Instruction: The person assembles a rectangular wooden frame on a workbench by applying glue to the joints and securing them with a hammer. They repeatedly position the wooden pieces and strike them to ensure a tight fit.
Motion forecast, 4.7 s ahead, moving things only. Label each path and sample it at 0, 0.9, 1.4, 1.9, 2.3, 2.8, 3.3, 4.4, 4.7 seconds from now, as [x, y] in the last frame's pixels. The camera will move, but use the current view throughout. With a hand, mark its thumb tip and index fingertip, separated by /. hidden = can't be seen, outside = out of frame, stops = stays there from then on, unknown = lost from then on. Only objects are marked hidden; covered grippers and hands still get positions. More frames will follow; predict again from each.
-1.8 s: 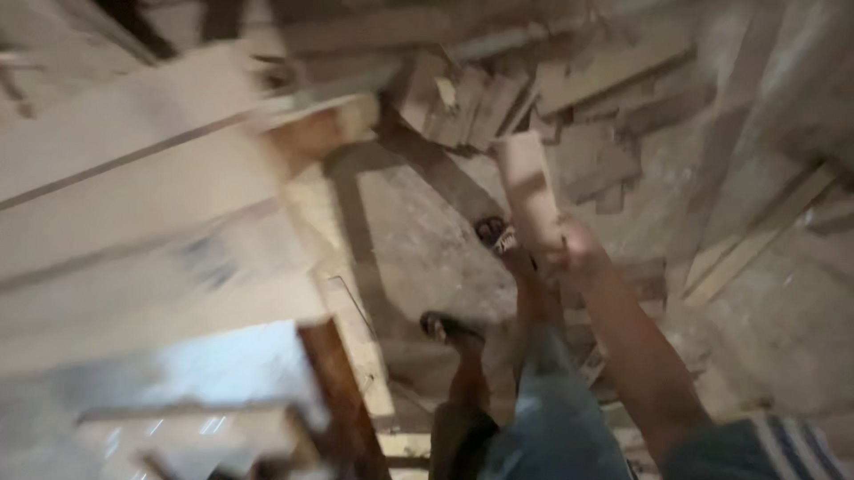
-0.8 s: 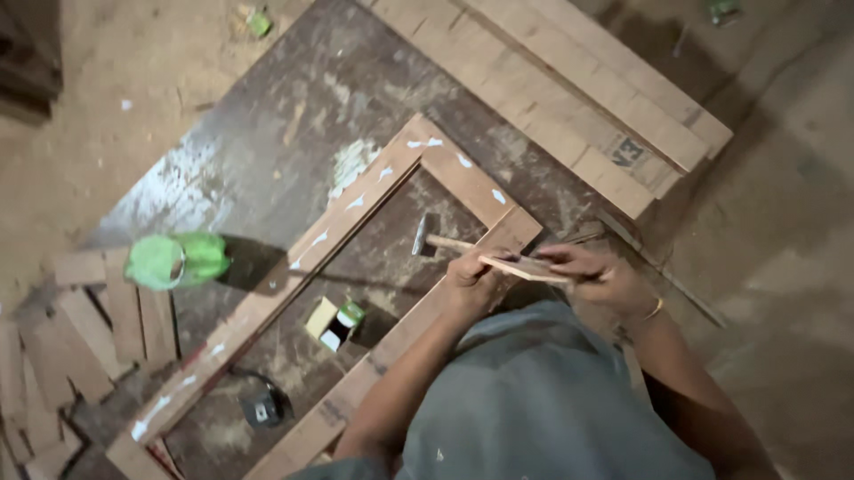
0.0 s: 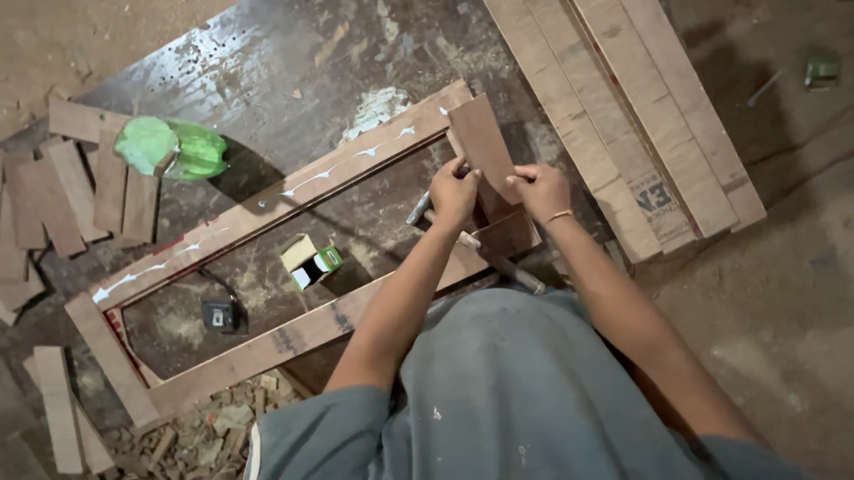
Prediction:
wooden-handled hammer: [470, 243] [470, 243] [470, 243] [470, 243] [470, 243] [470, 243] [452, 223] [558, 238] [610, 223]
small green cardboard nail box: [311, 263] [311, 263] [311, 263] [311, 263] [311, 263] [311, 263] [309, 241] [320, 249] [320, 249]
left hand: [478, 172]/[468, 156] [482, 179]/[471, 175] [481, 181]/[470, 178] [496, 196]/[477, 184] [499, 199]/[474, 182] [433, 209]/[421, 195] [294, 248]/[289, 247] [373, 219]/[375, 217] [448, 194]/[449, 191]
right hand: [510, 180]/[516, 168] [510, 184]/[517, 176] [509, 185]/[519, 179] [510, 180]/[519, 178] [509, 181]/[519, 179] [512, 178]/[522, 176] [475, 248]/[483, 226] [555, 282]/[568, 283] [604, 267]/[612, 273]

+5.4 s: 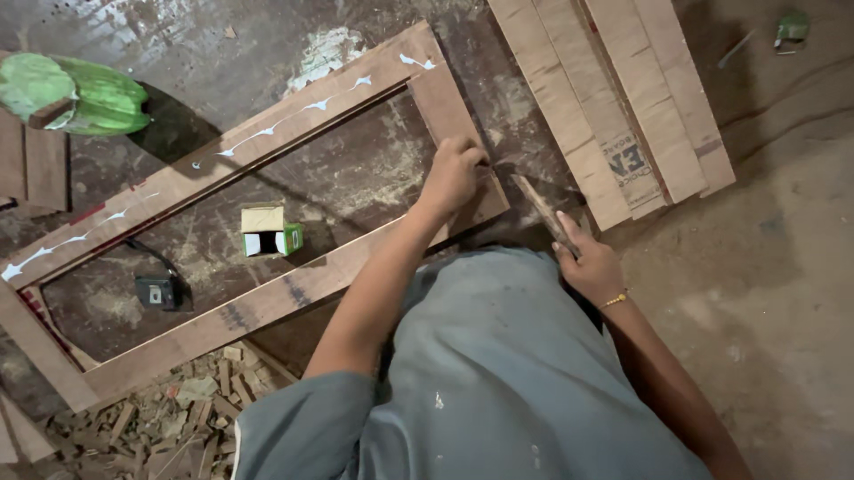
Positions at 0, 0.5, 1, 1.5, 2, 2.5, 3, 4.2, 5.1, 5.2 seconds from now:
wooden-handled hammer: [540, 208] [526, 197] [536, 197] [531, 192] [527, 200] [540, 206] [524, 192] [534, 186] [487, 94] [489, 88]
left hand: [477, 167]/[482, 161] [476, 164]/[482, 158] [474, 163]/[477, 160] [472, 151]/[477, 147] [473, 151]/[477, 146] [471, 153]/[477, 147] [471, 153]/[475, 149] [427, 127]/[427, 119] [439, 75]/[439, 60] [439, 75]/[439, 59]
right hand: [557, 244]/[562, 213] [553, 237]/[548, 207] [559, 240]/[557, 211] [557, 236]/[553, 209] [555, 239]/[551, 217] [553, 235]/[553, 213] [553, 234]/[551, 213] [559, 218]/[551, 181] [527, 149]/[513, 109] [528, 149]/[515, 109]

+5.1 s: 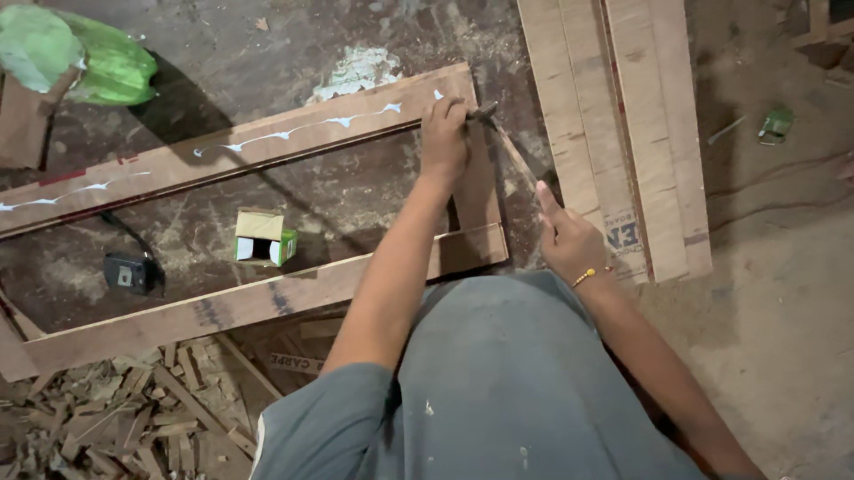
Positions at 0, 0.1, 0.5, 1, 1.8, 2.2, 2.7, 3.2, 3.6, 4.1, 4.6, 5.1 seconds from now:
short plywood strip: [478, 176] [478, 176] [478, 176] [494, 158] [473, 152] [480, 170] stops
wooden-handled hammer: [518, 160] [519, 154] [521, 152] [524, 150] [515, 156] [524, 154] [519, 161] [550, 176] [551, 178] [558, 163] [541, 165] [537, 173]
small green cardboard nail box: [264, 239] [264, 239] [264, 239] [264, 239] [264, 239] [264, 239] [264, 239] [287, 216] stops
left hand: [465, 120]/[469, 107] [465, 120]/[469, 106] [469, 119]/[465, 100] [501, 152]/[465, 124] [499, 153]/[469, 135] [440, 175]/[415, 160] [270, 258]/[264, 255] [280, 228]/[270, 226] [254, 235]/[249, 235] [404, 182]/[398, 169] [458, 154]/[455, 149] [453, 153]/[448, 148]
right hand: [544, 216]/[539, 178] [544, 216]/[540, 178] [549, 215]/[548, 176] [551, 209]/[549, 172] [546, 209]/[543, 172] [547, 210]/[552, 180] [548, 213]/[552, 183] [561, 228]/[570, 193] [558, 227]/[569, 191] [561, 215]/[572, 179] [553, 225]/[563, 187] [546, 231]/[553, 195]

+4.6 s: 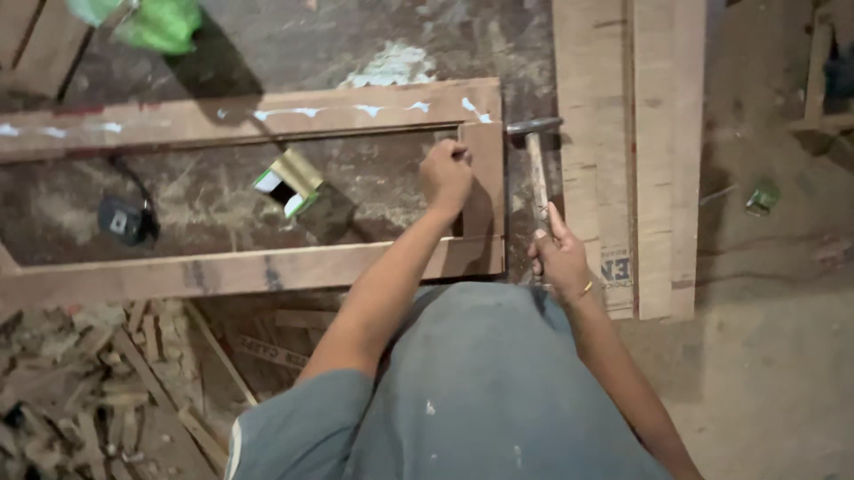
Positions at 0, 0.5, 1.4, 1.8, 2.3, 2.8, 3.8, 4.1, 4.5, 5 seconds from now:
wooden-handled hammer: [539, 180] [534, 186] [552, 179] [511, 165] [536, 173] [527, 177] [525, 159] [530, 155] [504, 162] [529, 154]
left hand: [465, 154]/[463, 150] [460, 153]/[455, 148] [460, 130]/[459, 123] [470, 127]/[467, 121] [438, 129]/[431, 123] [472, 126]/[470, 117] [452, 133]/[447, 115] [417, 152]/[416, 151] [428, 162]/[425, 159] [425, 159]/[429, 160]
right hand: [540, 237]/[554, 204] [534, 241]/[544, 210] [548, 244]/[571, 204] [528, 229]/[533, 191] [542, 238]/[556, 200] [537, 238]/[547, 199] [526, 222]/[532, 187] [522, 222]/[529, 187] [522, 218]/[528, 183] [525, 216]/[537, 185]

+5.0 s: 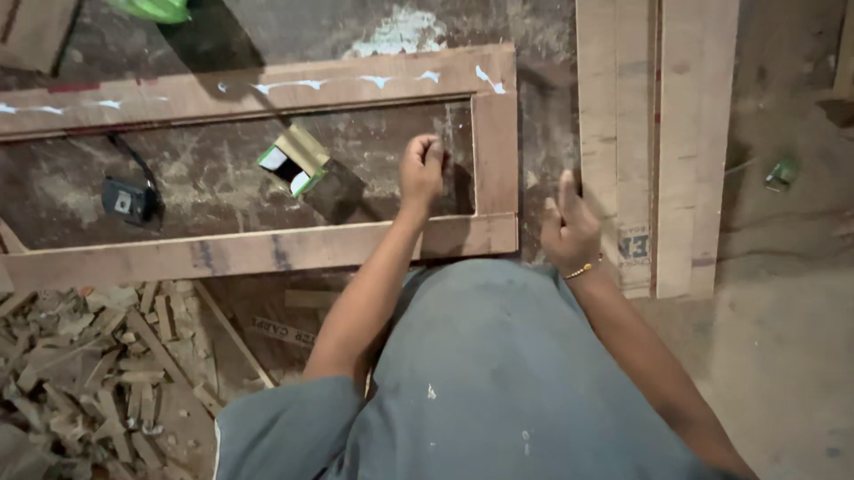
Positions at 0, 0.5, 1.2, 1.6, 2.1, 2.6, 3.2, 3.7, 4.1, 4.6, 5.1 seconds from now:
wooden-handled hammer: [551, 136] [516, 144] [526, 147] [539, 194] [534, 195] [544, 199] [578, 202] [528, 188] [531, 207] [564, 201] [556, 199]
left hand: [438, 142]/[442, 144] [449, 132]/[447, 122] [461, 137]/[458, 130] [491, 157]/[489, 149] [489, 158]/[488, 150] [456, 155]/[455, 144] [289, 172]/[279, 167] [289, 170]/[275, 165] [289, 175]/[275, 169] [325, 148]/[320, 142] [508, 155]/[513, 148]
right hand: [545, 201]/[560, 169] [541, 208]/[547, 174] [547, 209]/[553, 176] [552, 233]/[563, 226] [549, 234]/[566, 238] [554, 238]/[565, 239] [548, 230]/[554, 229] [542, 233]/[553, 236] [543, 238]/[557, 244] [560, 243]/[567, 247] [559, 242]/[569, 247]

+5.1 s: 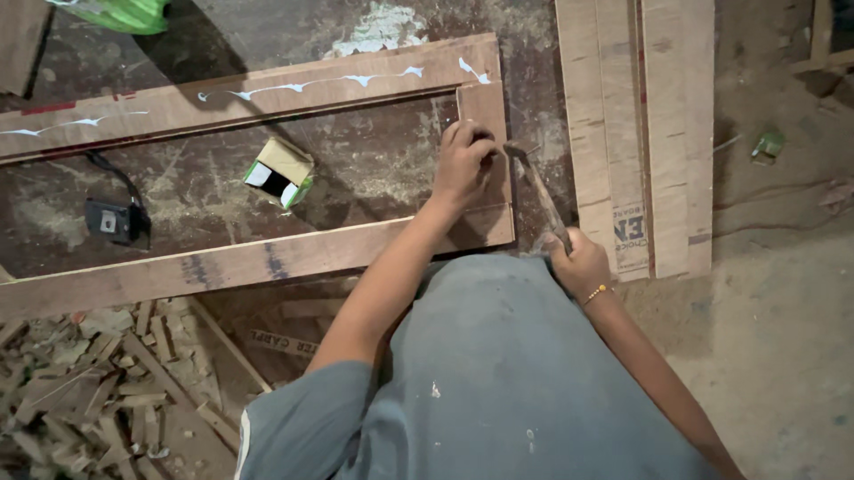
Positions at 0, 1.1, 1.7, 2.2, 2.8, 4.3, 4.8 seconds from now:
wooden-handled hammer: [542, 193] [532, 187] [526, 197] [553, 200] [538, 224] [538, 234] [524, 219]
left hand: [489, 155]/[494, 147] [266, 199]/[256, 193] [238, 188]/[234, 192] [416, 188]/[419, 175] [482, 194]/[480, 184] [264, 172]/[249, 169] [246, 178]/[243, 176]
right hand: [549, 236]/[559, 240] [546, 233]/[558, 236] [547, 229]/[560, 232] [558, 240]/[566, 241] [554, 259]/[565, 258] [544, 255]/[554, 255] [538, 253]/[552, 251]

